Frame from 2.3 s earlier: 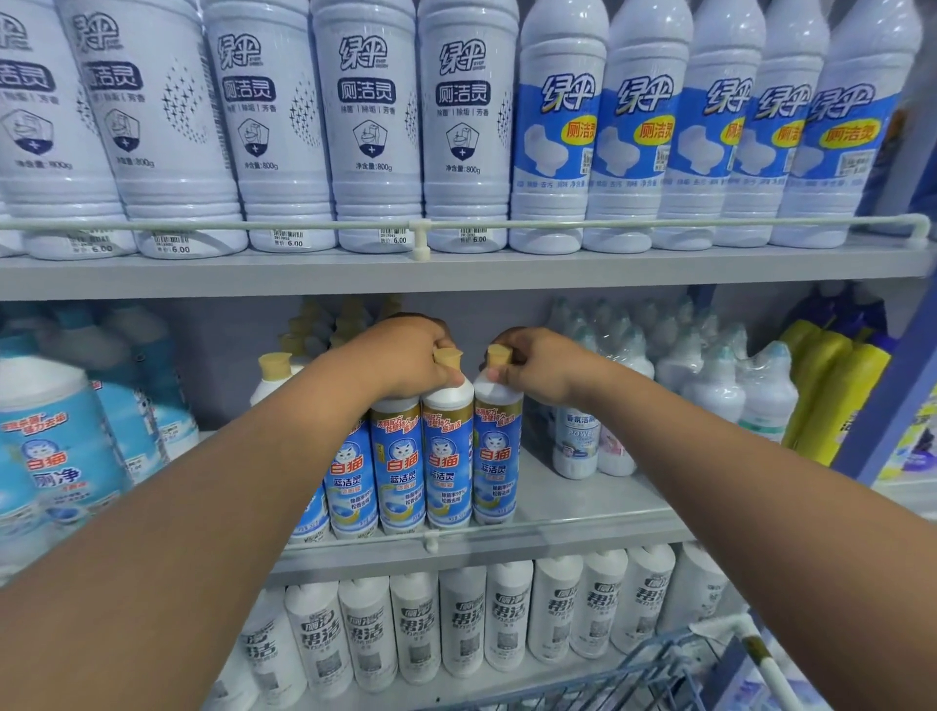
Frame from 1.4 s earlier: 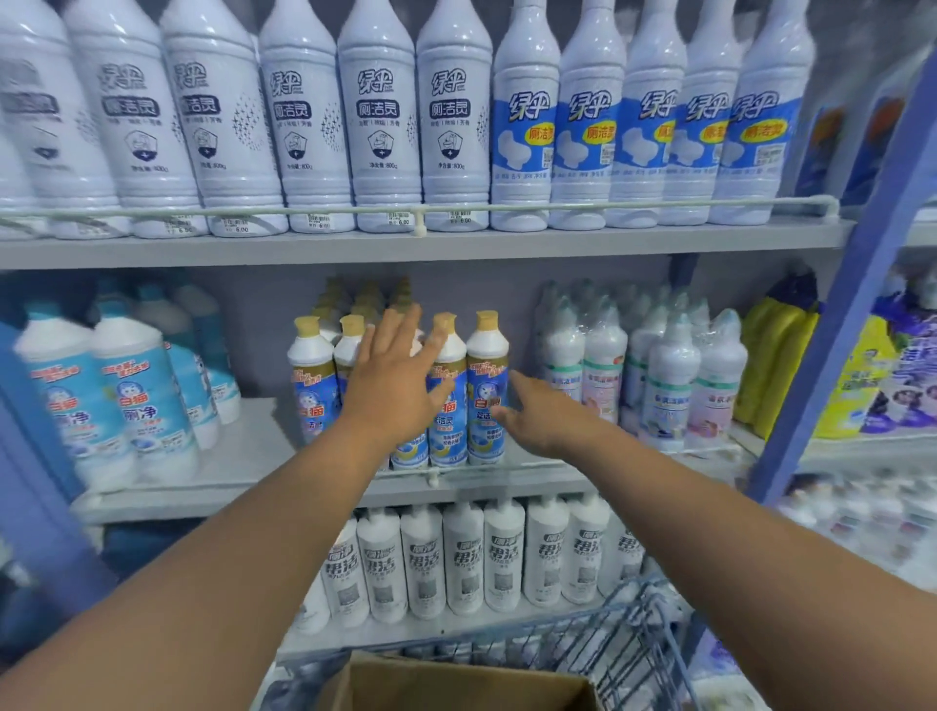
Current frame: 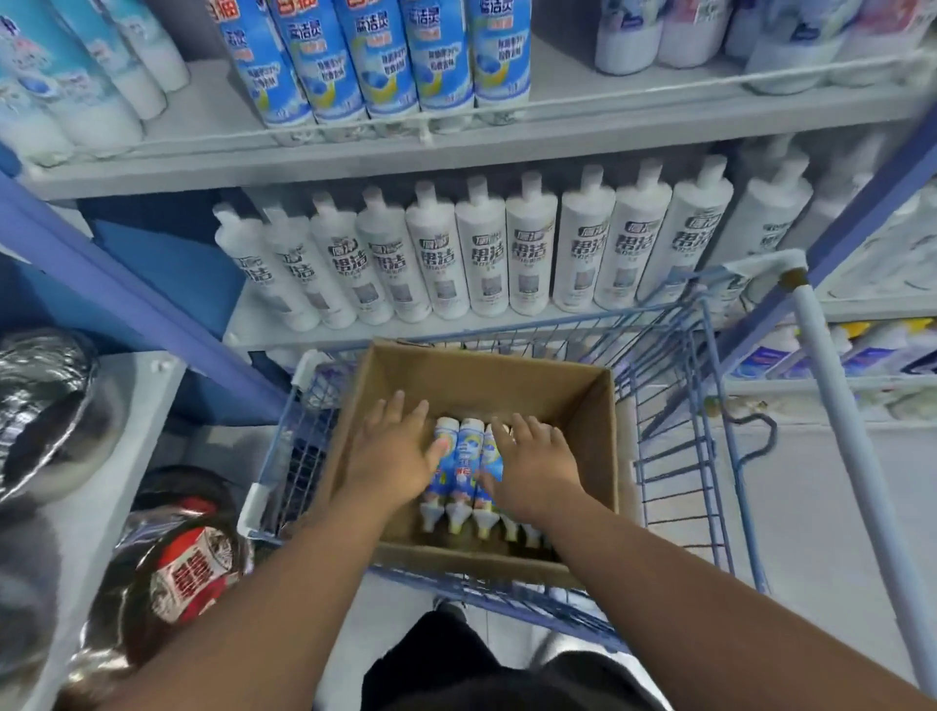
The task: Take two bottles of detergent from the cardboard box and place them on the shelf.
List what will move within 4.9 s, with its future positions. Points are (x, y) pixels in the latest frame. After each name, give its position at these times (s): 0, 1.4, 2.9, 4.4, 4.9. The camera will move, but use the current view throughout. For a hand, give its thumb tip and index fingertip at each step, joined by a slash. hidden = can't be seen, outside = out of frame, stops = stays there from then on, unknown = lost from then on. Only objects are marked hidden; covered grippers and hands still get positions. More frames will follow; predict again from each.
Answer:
blue-label detergent bottle with yellow cap: (439, 469) (438, 467) (462, 353) (396, 88) (409, 60)
blue-label detergent bottle with yellow cap: (466, 472) (464, 466) (545, 343) (486, 63) (487, 28)
left hand: (445, 431)/(423, 392) (447, 477)/(441, 488) (466, 369)/(463, 401) (405, 85)/(415, 150) (441, 51)/(427, 108)
right hand: (478, 466)/(498, 413) (459, 483)/(449, 499) (551, 356)/(529, 406) (518, 75)/(486, 153) (465, 78)/(512, 59)

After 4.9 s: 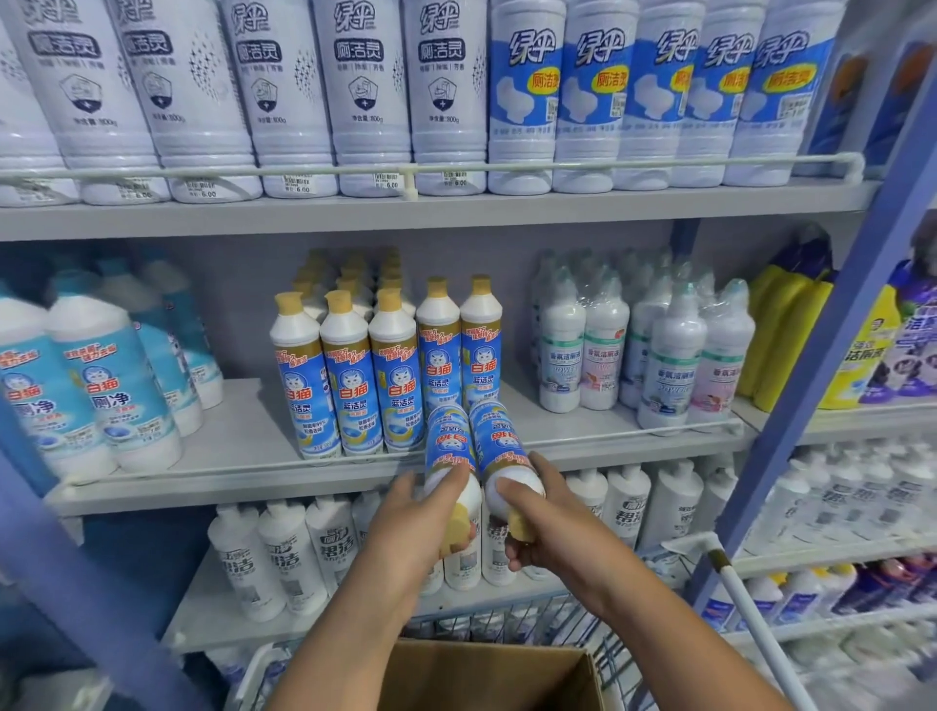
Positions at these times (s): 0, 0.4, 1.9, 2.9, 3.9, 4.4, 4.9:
blue-label detergent bottle with yellow cap: (451, 466) (450, 457) (442, 374) stops
blue-label detergent bottle with yellow cap: (502, 457) (501, 449) (484, 366) stops
left hand: (472, 464)/(450, 474) (494, 525)/(448, 437) (458, 291)/(443, 287) (455, 301)/(431, 290) (455, 304)/(436, 293) (455, 310)/(440, 292) (460, 310)/(439, 287)
right hand: (493, 488)/(507, 451) (486, 505)/(509, 429) (472, 290)/(484, 324) (466, 296)/(481, 288) (473, 299)/(484, 288) (480, 304)/(489, 292) (480, 302)/(489, 297)

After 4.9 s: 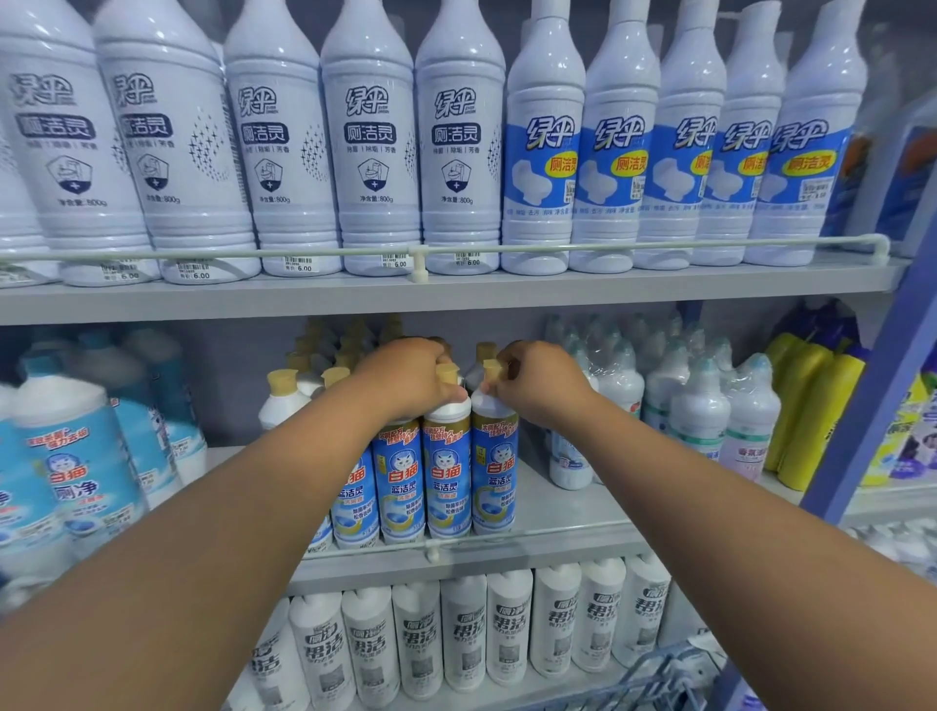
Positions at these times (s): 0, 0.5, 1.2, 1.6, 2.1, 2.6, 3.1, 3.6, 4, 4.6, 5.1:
blue-label detergent bottle with yellow cap: (495, 452) (493, 449) (496, 446) (497, 448) (488, 432) stops
left hand: (470, 390)/(445, 362) (393, 498)/(367, 467) (314, 514)/(300, 481) (313, 518)/(304, 495) (321, 563)/(279, 502) outside/(393, 704) outside outside outside outside outside
right hand: (490, 380)/(499, 373) (485, 476)/(499, 441) (479, 495)/(494, 464) (476, 497)/(492, 467) (481, 566)/(504, 510) outside outside outside outside outside outside

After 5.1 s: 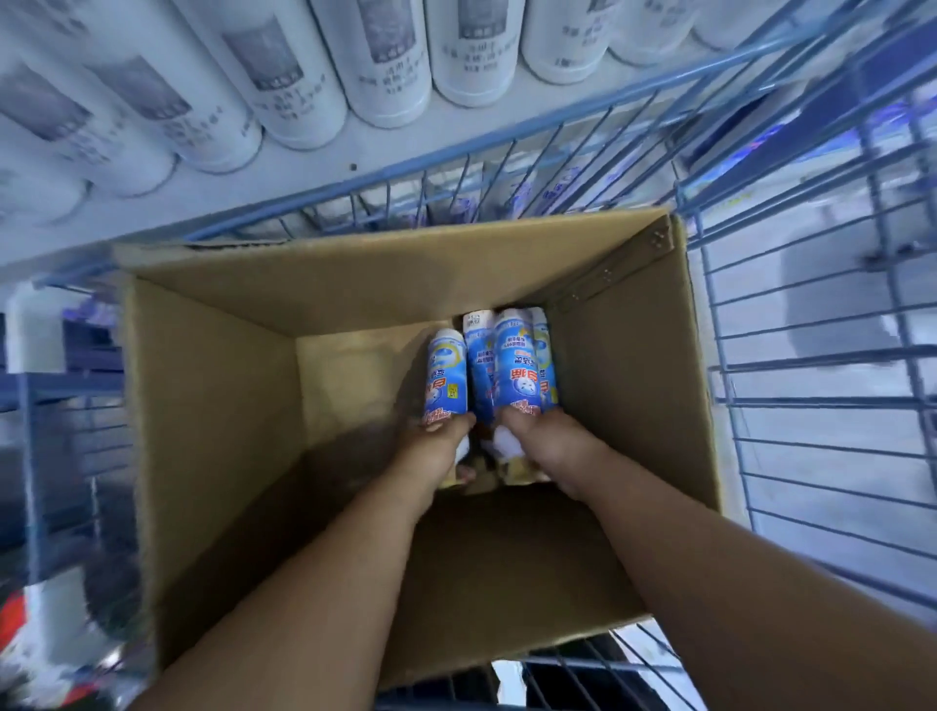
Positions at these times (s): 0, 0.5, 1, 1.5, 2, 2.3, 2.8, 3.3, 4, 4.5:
blue-label detergent bottle with yellow cap: (447, 396) (427, 400) (451, 575) hidden hidden hidden hidden hidden hidden hidden
blue-label detergent bottle with yellow cap: (517, 384) (511, 401) (673, 466) hidden hidden hidden hidden hidden hidden hidden
left hand: (474, 415)/(453, 425) (423, 418)/(416, 440) (440, 680)/(462, 616) unknown
right hand: (502, 410)/(516, 422) (510, 414)/(517, 438) (770, 596)/(630, 506) unknown

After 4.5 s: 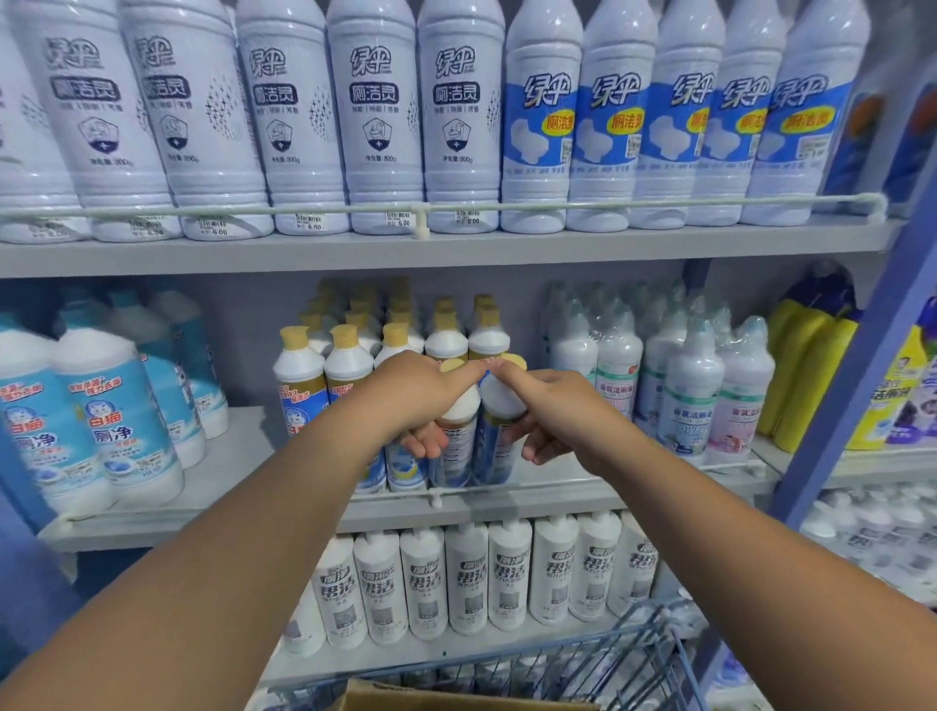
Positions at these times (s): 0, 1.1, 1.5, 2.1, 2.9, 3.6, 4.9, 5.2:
left hand: (488, 363)/(442, 383) (450, 332)/(461, 315) (449, 334)/(456, 319) (459, 342)/(450, 322) (466, 343)/(454, 324) (464, 349)/(455, 330) (454, 384)/(441, 311) (452, 447)/(433, 380)
right hand: (492, 359)/(494, 398) (478, 326)/(510, 354) (478, 333)/(501, 335) (476, 338)/(499, 332) (480, 346)/(489, 328) (495, 343)/(492, 319) (493, 387)/(511, 327) (503, 462)/(517, 401)

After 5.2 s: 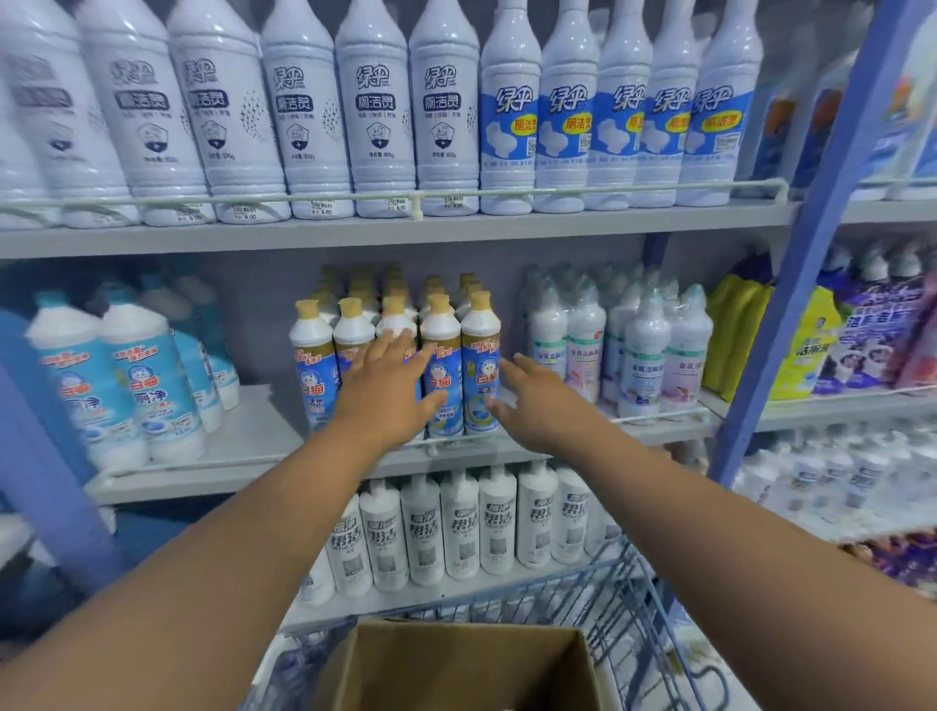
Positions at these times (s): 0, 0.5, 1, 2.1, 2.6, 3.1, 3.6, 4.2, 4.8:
blue-label detergent bottle with yellow cap: hidden outside outside outside outside outside outside outside (495, 614)
blue-label detergent bottle with yellow cap: hidden outside outside outside outside outside outside outside (544, 601)
left hand: (446, 388)/(428, 337) (492, 553)/(466, 491) (494, 646)/(470, 593) outside outside outside outside outside (480, 598)/(496, 633)
right hand: (488, 399)/(498, 353) (531, 567)/(542, 501) (521, 665)/(531, 601) outside outside outside outside outside (539, 598)/(525, 620)

